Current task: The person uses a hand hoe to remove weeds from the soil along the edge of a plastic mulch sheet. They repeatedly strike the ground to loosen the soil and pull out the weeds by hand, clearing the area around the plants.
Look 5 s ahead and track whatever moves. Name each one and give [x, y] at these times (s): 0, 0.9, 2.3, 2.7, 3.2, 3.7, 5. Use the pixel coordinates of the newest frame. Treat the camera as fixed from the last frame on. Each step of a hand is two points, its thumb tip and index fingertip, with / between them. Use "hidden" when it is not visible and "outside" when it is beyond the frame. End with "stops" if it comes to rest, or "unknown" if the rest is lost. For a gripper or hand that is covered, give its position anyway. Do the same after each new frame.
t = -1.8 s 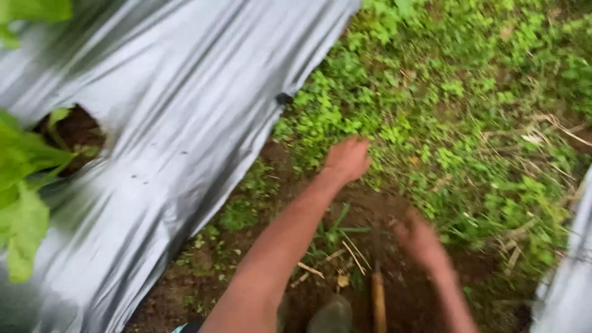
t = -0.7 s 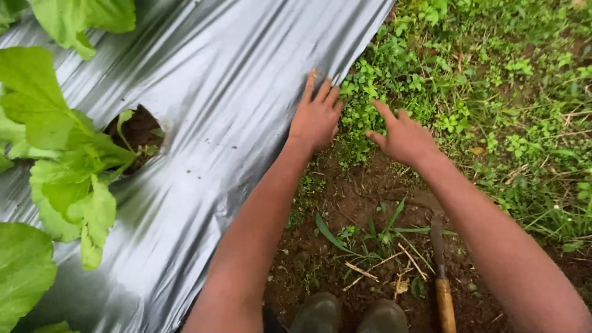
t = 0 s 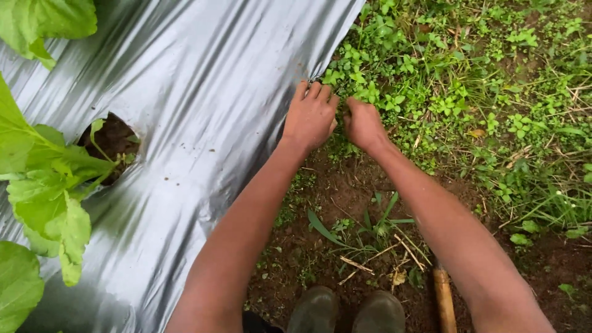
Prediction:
hand hoe with curved blade and wooden handle: [441, 273] [443, 252] [391, 184] [390, 185] [404, 180] [396, 181] [437, 196]
left hand: [335, 118]/[331, 99] [340, 121]/[336, 111] [323, 119]/[324, 120] [326, 124]/[329, 125] [328, 133]/[328, 134] [329, 133]/[333, 133] [350, 158]/[358, 144]
right hand: [345, 119]/[344, 112] [433, 263]/[448, 263] [378, 195]/[377, 191] [376, 198]/[373, 196] [384, 192]/[385, 190] [375, 192]/[386, 183] [416, 205]/[415, 201]

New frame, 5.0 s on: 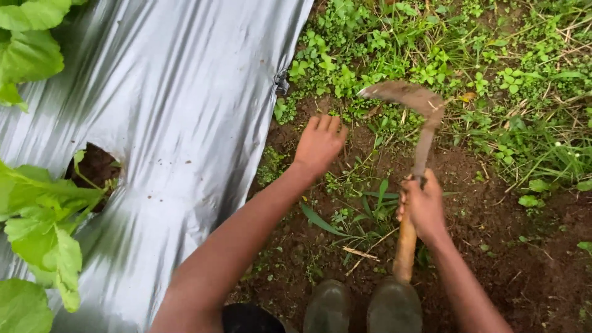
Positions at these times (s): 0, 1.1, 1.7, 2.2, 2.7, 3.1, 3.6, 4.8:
hand hoe with curved blade and wooden handle: [419, 169] [399, 189] [410, 187] [418, 193] [409, 199] [405, 183] [436, 191] [431, 191]
left hand: [334, 146]/[339, 130] [332, 128]/[330, 129] [332, 128]/[333, 124] [333, 129]/[332, 131] [332, 131]/[331, 132] [331, 144]/[331, 144] [345, 163]/[341, 147] [327, 155]/[326, 156]
right hand: [405, 183]/[405, 179] [396, 201]/[394, 203] [407, 201]/[404, 199] [418, 206]/[416, 205] [407, 212]/[406, 213] [401, 188]/[400, 190] [432, 202]/[432, 201] [427, 203]/[423, 200]

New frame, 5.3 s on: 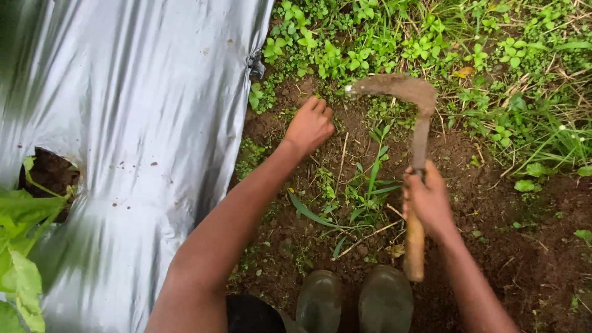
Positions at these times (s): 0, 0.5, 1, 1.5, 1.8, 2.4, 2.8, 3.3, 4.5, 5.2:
hand hoe with curved blade and wooden handle: [418, 165] [410, 164] [402, 177] [410, 173] [409, 187] [410, 188] [410, 186] [413, 185] [411, 189] [409, 192]
left hand: [316, 126]/[316, 125] [329, 160]/[331, 159] [311, 118]/[309, 115] [313, 130]/[313, 130] [324, 184]/[326, 185] [307, 134]/[306, 135] [318, 119]/[316, 118] [320, 119]/[318, 118] [305, 137]/[307, 136] [330, 173]/[325, 171]
right hand: [408, 175]/[404, 173] [405, 173]/[402, 173] [400, 190]/[399, 190] [405, 186]/[402, 183] [406, 197]/[403, 195] [407, 198]/[403, 198] [407, 196]/[403, 196] [408, 193]/[404, 194] [407, 196]/[405, 189] [400, 198]/[400, 198]

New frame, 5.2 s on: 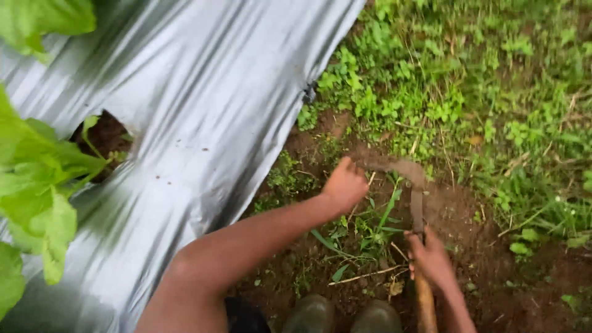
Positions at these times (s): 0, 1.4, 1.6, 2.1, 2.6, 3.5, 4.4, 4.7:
hand hoe with curved blade and wooden handle: [418, 231] [419, 236] [418, 234] [417, 235] [420, 232] [360, 196] [378, 195] [375, 204]
left hand: [348, 199]/[344, 196] [310, 118]/[304, 118] [314, 124]/[306, 122] [315, 127]/[308, 125] [306, 134]/[310, 125] [295, 119]/[298, 118] [310, 131]/[315, 129] [316, 132]/[319, 130]
right hand: [410, 235]/[409, 236] [409, 242]/[408, 237] [411, 242]/[407, 239] [409, 241]/[406, 239] [412, 238]/[411, 243] [354, 201]/[347, 201] [371, 200]/[373, 194] [371, 211]/[376, 206]

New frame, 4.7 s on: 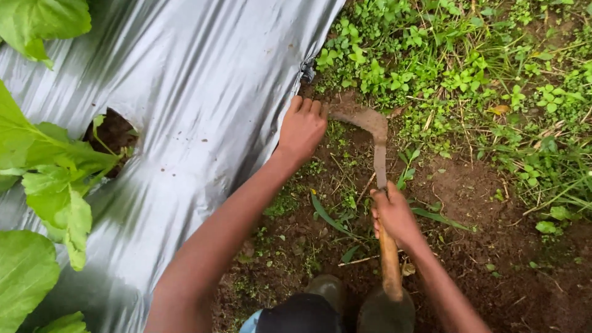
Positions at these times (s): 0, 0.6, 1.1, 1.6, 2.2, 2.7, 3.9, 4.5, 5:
hand hoe with curved blade and wooden handle: [382, 186] [385, 190] [440, 215] [439, 184] [395, 191] [386, 191] [402, 200] [423, 209] [417, 214]
left hand: [316, 115]/[320, 112] [314, 125]/[314, 125] [320, 202]/[331, 196] [332, 125]/[337, 120] [318, 121]/[323, 118] [300, 131]/[303, 134] [320, 180]/[327, 176] [334, 193]/[333, 192] [347, 206]/[349, 179]
right hand: [377, 194]/[385, 188] [376, 199]/[373, 196] [431, 222]/[428, 224] [424, 191]/[422, 191] [391, 196]/[387, 195] [381, 199]/[375, 196] [400, 208]/[397, 208] [420, 218]/[418, 213] [416, 224]/[415, 222]

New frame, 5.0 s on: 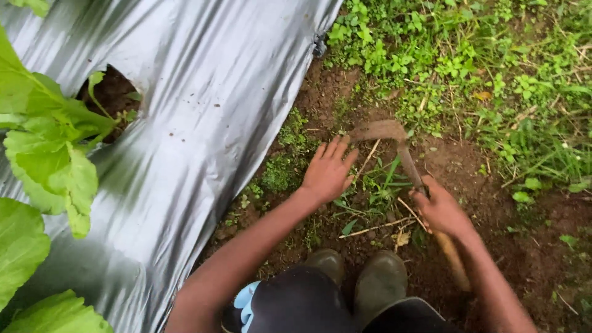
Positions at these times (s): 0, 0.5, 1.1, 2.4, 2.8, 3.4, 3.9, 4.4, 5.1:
hand hoe with curved blade and wooden handle: [418, 185] [424, 187] [512, 164] [480, 182] [475, 182] [500, 180] [505, 179] [460, 188] [431, 207]
left hand: [353, 178]/[355, 152] [348, 159]/[347, 136] [355, 160]/[339, 143] [407, 141]/[402, 126] [423, 137]/[439, 107] [413, 124]/[415, 124] [397, 130]/[403, 132] [391, 139]/[400, 139] [386, 154]/[390, 152]
right hand: [417, 194]/[416, 193] [421, 192]/[429, 183] [499, 166]/[500, 165] [474, 183]/[472, 178] [471, 183]/[468, 179] [487, 183]/[494, 174] [484, 182]/[497, 170] [446, 194]/[455, 181] [420, 211]/[426, 201]

